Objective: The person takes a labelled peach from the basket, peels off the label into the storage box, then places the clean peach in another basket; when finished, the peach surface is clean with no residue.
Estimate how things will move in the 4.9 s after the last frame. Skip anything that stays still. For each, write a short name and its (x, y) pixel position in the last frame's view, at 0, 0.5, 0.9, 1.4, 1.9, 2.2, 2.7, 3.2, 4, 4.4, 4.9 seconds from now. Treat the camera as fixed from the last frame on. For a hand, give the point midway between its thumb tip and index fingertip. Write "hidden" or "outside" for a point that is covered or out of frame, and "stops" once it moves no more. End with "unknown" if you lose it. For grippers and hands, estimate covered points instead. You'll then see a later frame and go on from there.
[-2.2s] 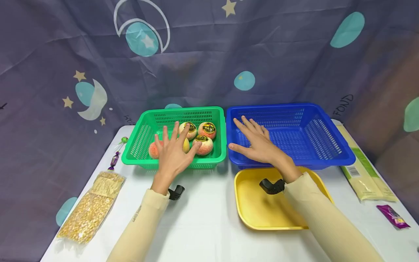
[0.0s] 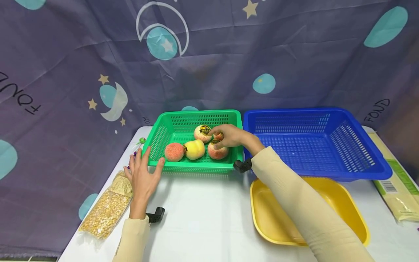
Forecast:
pink and cream peach: (218, 150) (218, 150) (215, 152) (215, 155) (213, 158) (212, 158) (209, 154) (210, 150) (216, 162) (215, 188) (222, 203)
black and gold label sticker: hidden hidden (212, 147) (213, 151) (211, 157) (211, 157) (208, 152) (208, 147) (217, 159) (216, 185) (221, 200)
right hand: (217, 143) (217, 142) (217, 145) (218, 149) (216, 157) (214, 158) (213, 155) (213, 150) (220, 162) (219, 186) (226, 202)

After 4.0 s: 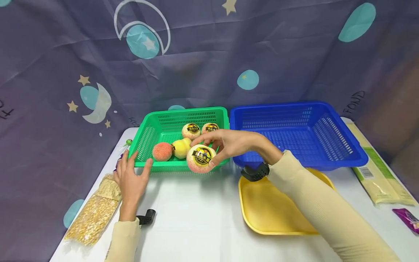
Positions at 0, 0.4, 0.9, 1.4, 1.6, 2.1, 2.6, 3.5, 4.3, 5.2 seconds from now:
pink and cream peach: (201, 159) (200, 184) (210, 199) (213, 197) (214, 196) (212, 197) (212, 197) (217, 198) stops
black and gold label sticker: (202, 156) (202, 181) (208, 196) (212, 193) (214, 192) (210, 193) (210, 194) (218, 196) (221, 196) (226, 190)
right hand: (206, 158) (204, 183) (213, 198) (217, 195) (218, 194) (222, 191) (219, 187) (217, 197) (220, 193) (234, 187)

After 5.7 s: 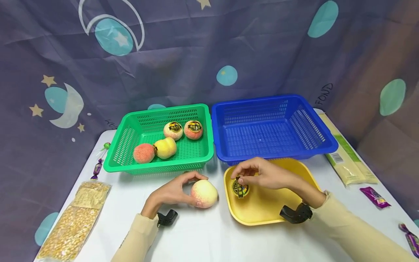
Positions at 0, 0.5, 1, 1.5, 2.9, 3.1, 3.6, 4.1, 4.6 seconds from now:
pink and cream peach: (204, 194) (204, 193) (205, 193) (205, 193) (198, 191) (202, 175) (215, 140) (230, 121) (245, 112)
black and gold label sticker: (240, 188) (246, 187) (242, 187) (248, 191) stops
left hand: (209, 194) (208, 193) (208, 192) (209, 193) (204, 190) (208, 175) (221, 139) (237, 119) (252, 110)
right hand: (241, 183) (252, 189) (250, 186) (253, 184) (315, 130) (316, 130) (318, 130) stops

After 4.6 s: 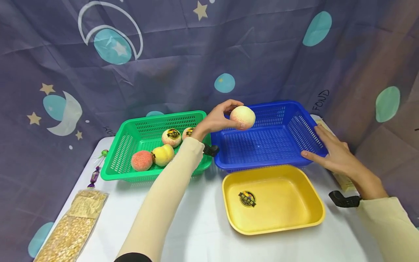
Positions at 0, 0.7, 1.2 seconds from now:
pink and cream peach: (242, 118) (258, 124) (259, 130)
left hand: (250, 116) (267, 122) (267, 125)

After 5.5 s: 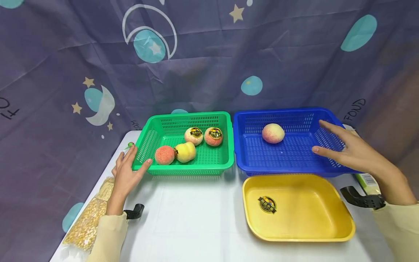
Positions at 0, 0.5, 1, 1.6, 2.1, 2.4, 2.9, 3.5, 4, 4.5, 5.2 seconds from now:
yellow peach: (185, 152) (185, 152) (185, 152) (185, 152) (185, 152) (185, 152) (186, 152) (190, 154) (195, 152) (195, 145) (209, 162)
black and gold label sticker: (176, 152) (176, 152) (176, 152) (176, 152) (176, 152) (176, 152) (177, 153) (181, 152) (189, 148) (191, 139) (207, 156)
right hand: (323, 135) (273, 132) (240, 129) (213, 128) (193, 138) (183, 147) (184, 150) (191, 153) (197, 153) (199, 144) (215, 162)

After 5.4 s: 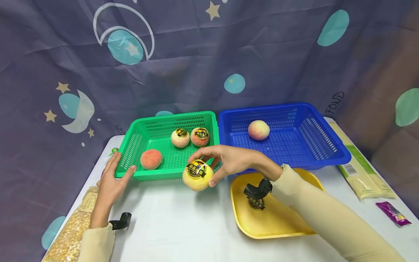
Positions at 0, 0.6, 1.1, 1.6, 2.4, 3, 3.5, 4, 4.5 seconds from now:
yellow peach: (198, 176) (204, 203) (206, 203) (204, 199) (208, 202) (210, 201) (210, 201) stops
black and gold label sticker: (196, 170) (201, 197) (203, 197) (203, 193) (210, 199) (212, 198) (211, 197) (217, 191) (254, 199)
left hand: (131, 159) (131, 159) (140, 162) (197, 194) (215, 202) (215, 204) (216, 202) stops
right hand: (204, 175) (210, 204) (213, 204) (211, 199) (212, 194) (215, 192) (214, 193) (221, 184) (259, 192)

